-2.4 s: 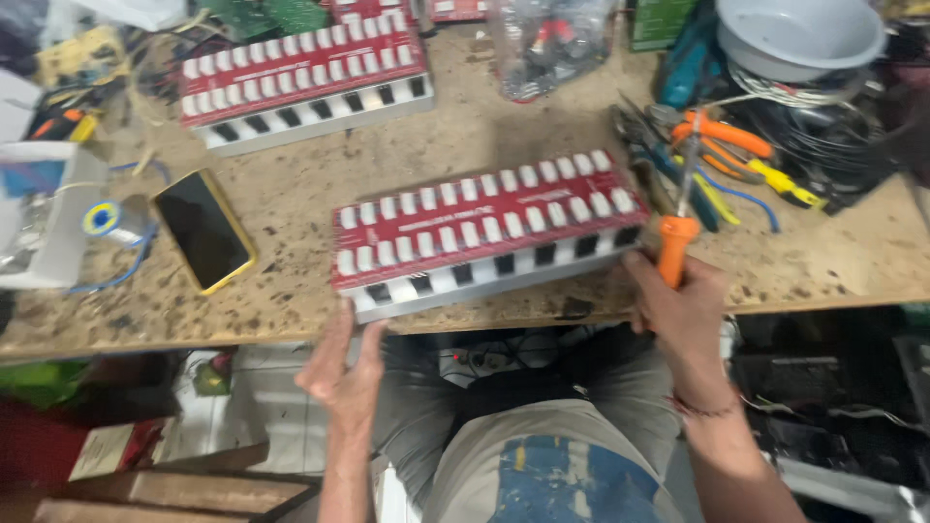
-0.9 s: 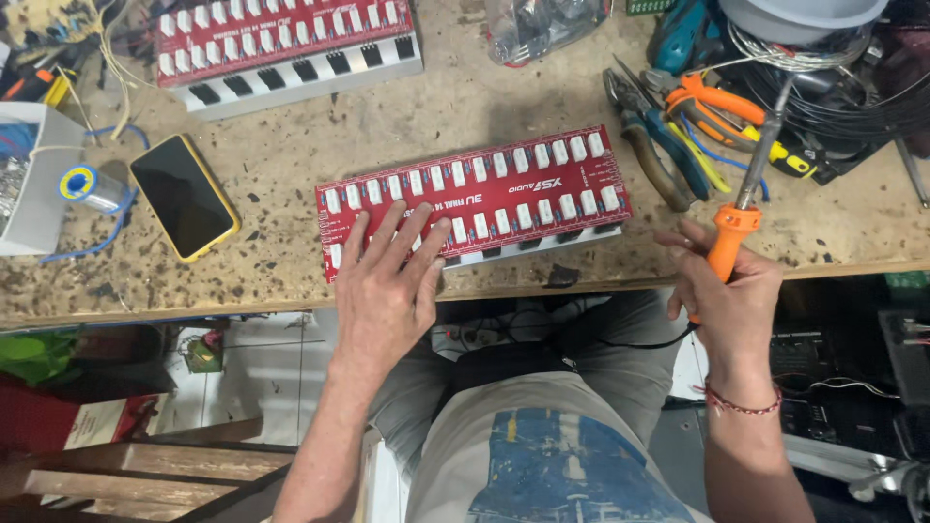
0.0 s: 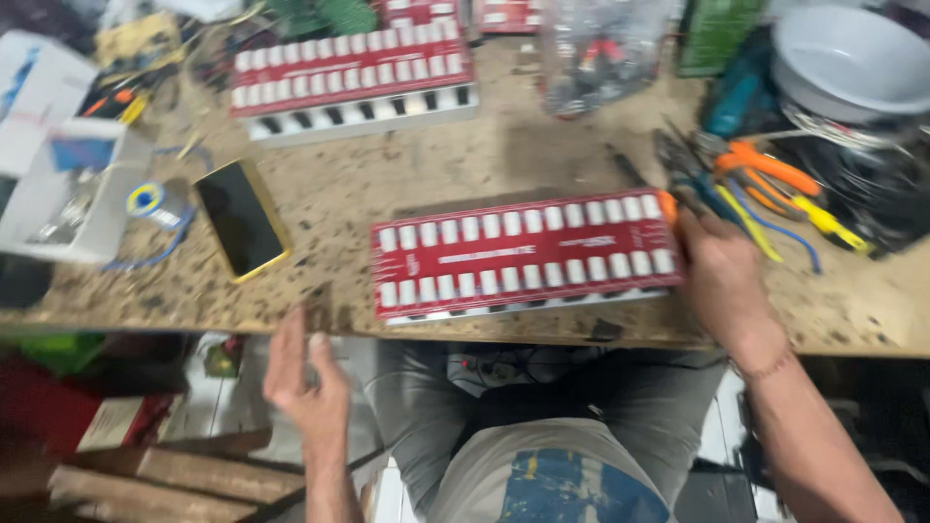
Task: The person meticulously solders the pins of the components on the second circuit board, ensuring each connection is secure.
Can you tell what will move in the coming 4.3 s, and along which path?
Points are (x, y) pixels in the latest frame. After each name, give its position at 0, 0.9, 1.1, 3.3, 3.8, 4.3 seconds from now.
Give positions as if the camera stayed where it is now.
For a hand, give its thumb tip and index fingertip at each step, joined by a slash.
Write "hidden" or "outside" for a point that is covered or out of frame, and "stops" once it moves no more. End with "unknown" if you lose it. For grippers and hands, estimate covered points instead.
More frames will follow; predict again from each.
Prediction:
smartphone in yellow case: (241, 219) (191, 200) (208, 227) (240, 254) (184, 223) (181, 210)
left hand: (313, 335)/(301, 311) (216, 208)/(201, 198) (193, 235)/(197, 192) (164, 256)/(265, 218) (81, 200)/(128, 187) (103, 210)/(128, 192)
right hand: (670, 246)/(675, 226) (750, 281)/(765, 263) (763, 284)/(774, 269) unknown

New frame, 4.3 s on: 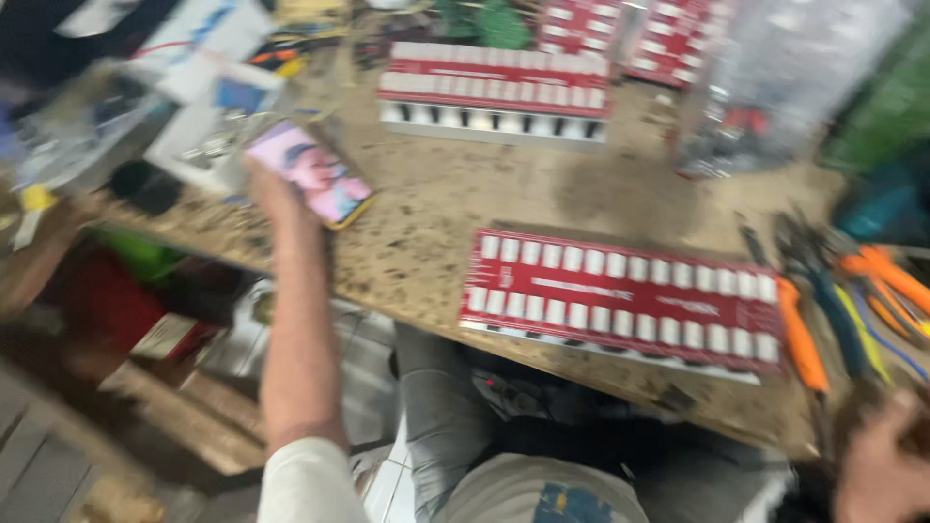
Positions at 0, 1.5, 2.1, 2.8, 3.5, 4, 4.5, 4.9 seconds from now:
red circuit board with aluminium heatsink: (622, 302) (621, 306) (610, 297) (607, 295) (602, 301) (584, 313) (581, 318) (599, 320)
left hand: (248, 157)/(271, 146) (437, 294)/(472, 268) (513, 142)/(556, 171) (537, 470)/(446, 363) (590, 417)/(489, 382) (521, 453)/(436, 371) (488, 387)/(449, 344) (492, 372)/(444, 323)
right hand: (908, 398)/(901, 412) (714, 430)/(767, 381) (613, 519)/(636, 444) (737, 207)/(737, 183) (709, 149)/(641, 167) (765, 248)/(712, 239) (743, 332)/(760, 302) (747, 381)/(806, 319)

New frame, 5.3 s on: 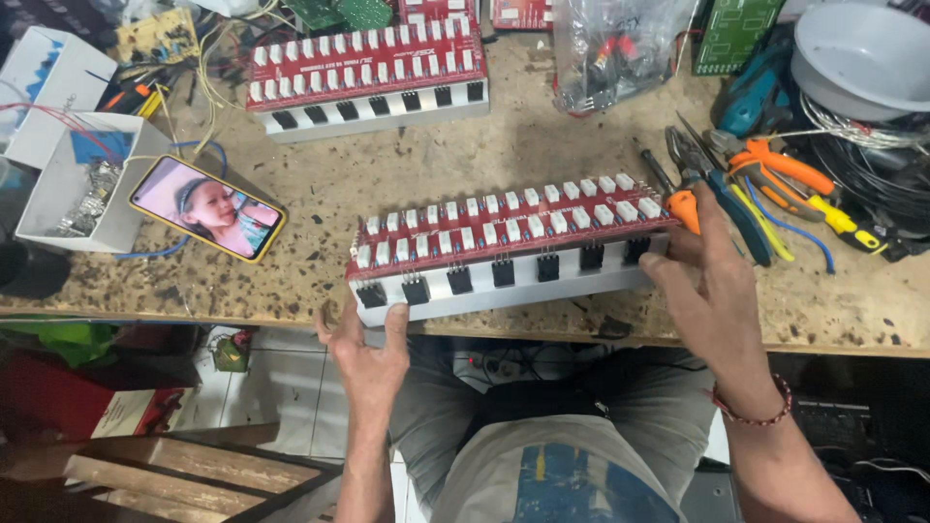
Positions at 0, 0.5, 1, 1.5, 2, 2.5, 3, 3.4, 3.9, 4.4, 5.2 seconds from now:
red circuit board with aluminium heatsink: (509, 250) (502, 241) (503, 236) (504, 231) (504, 230) (503, 228) (506, 227) (507, 226) (500, 226) (498, 228) (511, 224)
orange-handled soldering iron: (682, 205) (682, 205) (682, 205) (682, 205) (682, 205) (682, 205) (684, 203) (692, 205) (720, 253) (784, 239) (786, 251)
left hand: (405, 304)/(368, 282) (395, 283)/(364, 258) (392, 273)/(375, 255) (514, 278)/(501, 190) (512, 261)/(498, 190) (515, 272)/(522, 188) (517, 263)/(531, 183) (520, 264)/(529, 186) (507, 250)/(556, 231) (495, 264)/(558, 214) (542, 269)/(590, 200)
right hand: (650, 264)/(699, 188) (546, 304)/(603, 203) (542, 272)/(522, 197) (534, 259)/(524, 188) (536, 256)/(518, 190) (551, 263)/(525, 172) (688, 256)/(714, 233) (699, 243)/(722, 250) (752, 275)/(752, 245) (805, 258)/(819, 231) (812, 269)/(826, 248)

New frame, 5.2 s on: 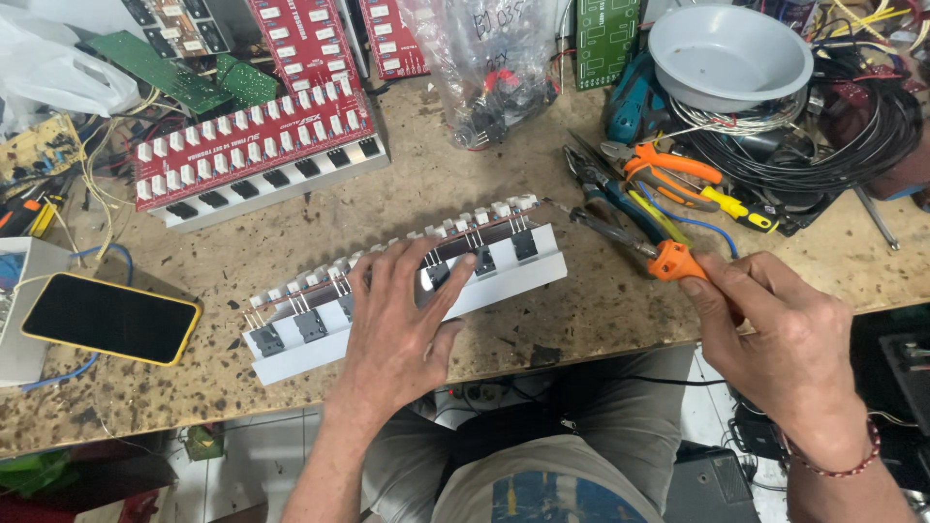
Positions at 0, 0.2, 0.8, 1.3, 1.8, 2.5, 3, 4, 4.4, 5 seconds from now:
orange-handled soldering iron: (673, 263) (675, 248) (557, 186) (551, 178) (663, 270) (648, 277) stops
left hand: (452, 323)/(469, 257) (468, 307)/(467, 252) (508, 306)/(508, 252) (494, 297)/(520, 241) (495, 311)/(514, 248) (492, 304)/(508, 244) (495, 310)/(512, 245) (499, 306)/(508, 238) stops
right hand: (697, 277)/(704, 256) (693, 267)/(696, 247) (543, 217)/(552, 212) (534, 212)/(543, 208) (693, 291)/(685, 252) (676, 289)/(673, 265) (669, 288)/(672, 277) stops

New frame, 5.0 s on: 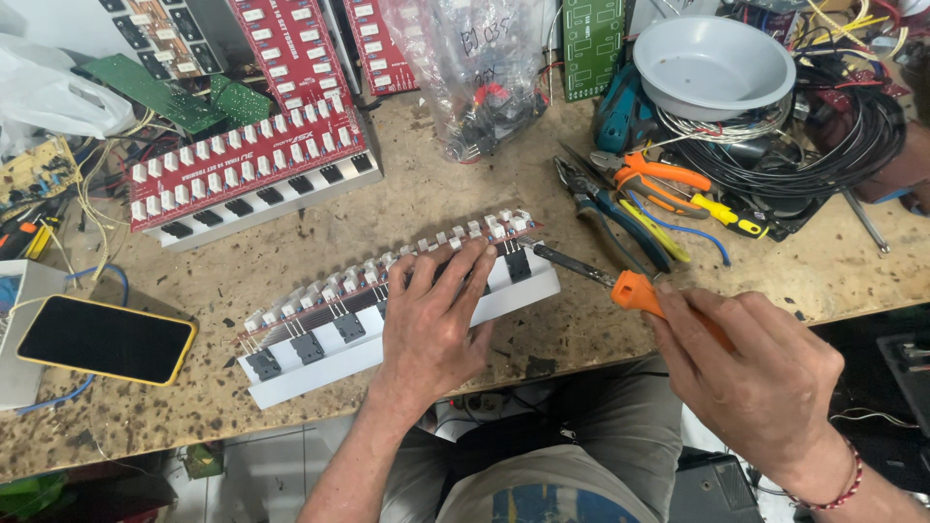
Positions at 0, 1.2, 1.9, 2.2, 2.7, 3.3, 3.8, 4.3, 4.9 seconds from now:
orange-handled soldering iron: (631, 292) (633, 295) (659, 294) (647, 260) (630, 262) (642, 272) (640, 274) (630, 280) (589, 296)
left hand: (489, 317)/(490, 251) (490, 318)/(491, 253) (490, 319)/(491, 253) (490, 317)/(491, 251) (489, 316)/(490, 250) (488, 319)/(491, 250) (491, 317)/(490, 249) (486, 321)/(451, 253) (480, 317)/(443, 254)
right hand: (658, 302)/(661, 291) (657, 308)/(664, 299) (681, 312)/(695, 299) (659, 286)/(672, 266) (644, 286)/(656, 265) (655, 295)/(670, 271) (653, 296)/(669, 271) (648, 301)/(658, 280) (618, 308)/(619, 289)

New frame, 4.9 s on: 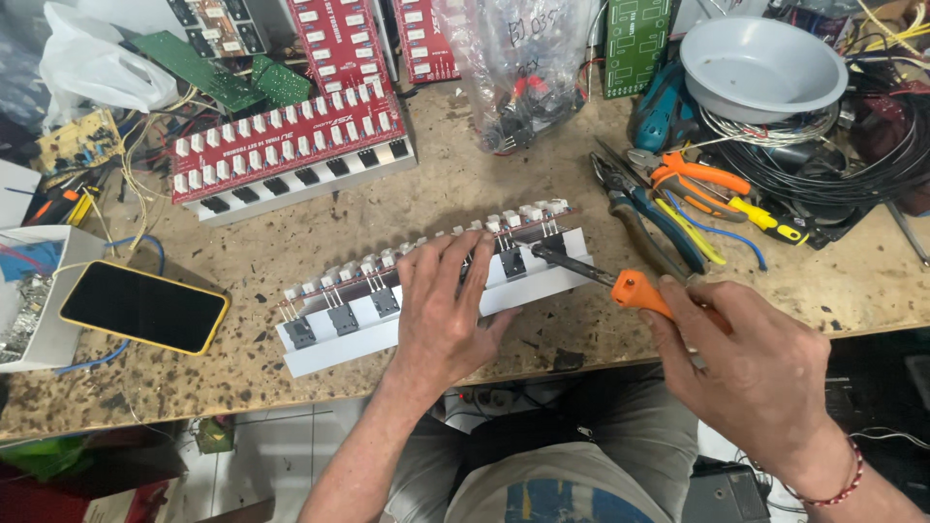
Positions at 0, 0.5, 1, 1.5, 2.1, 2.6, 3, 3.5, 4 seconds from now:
left hand: (515, 306)/(488, 239) (513, 307)/(488, 241) (508, 310)/(491, 243) (509, 312)/(493, 241) (512, 313)/(509, 278) (508, 317)/(524, 277) stops
right hand: (660, 303)/(664, 283) (654, 306)/(656, 294) (642, 317)/(654, 306) (646, 320)/(656, 306) (651, 319)/(660, 305) stops

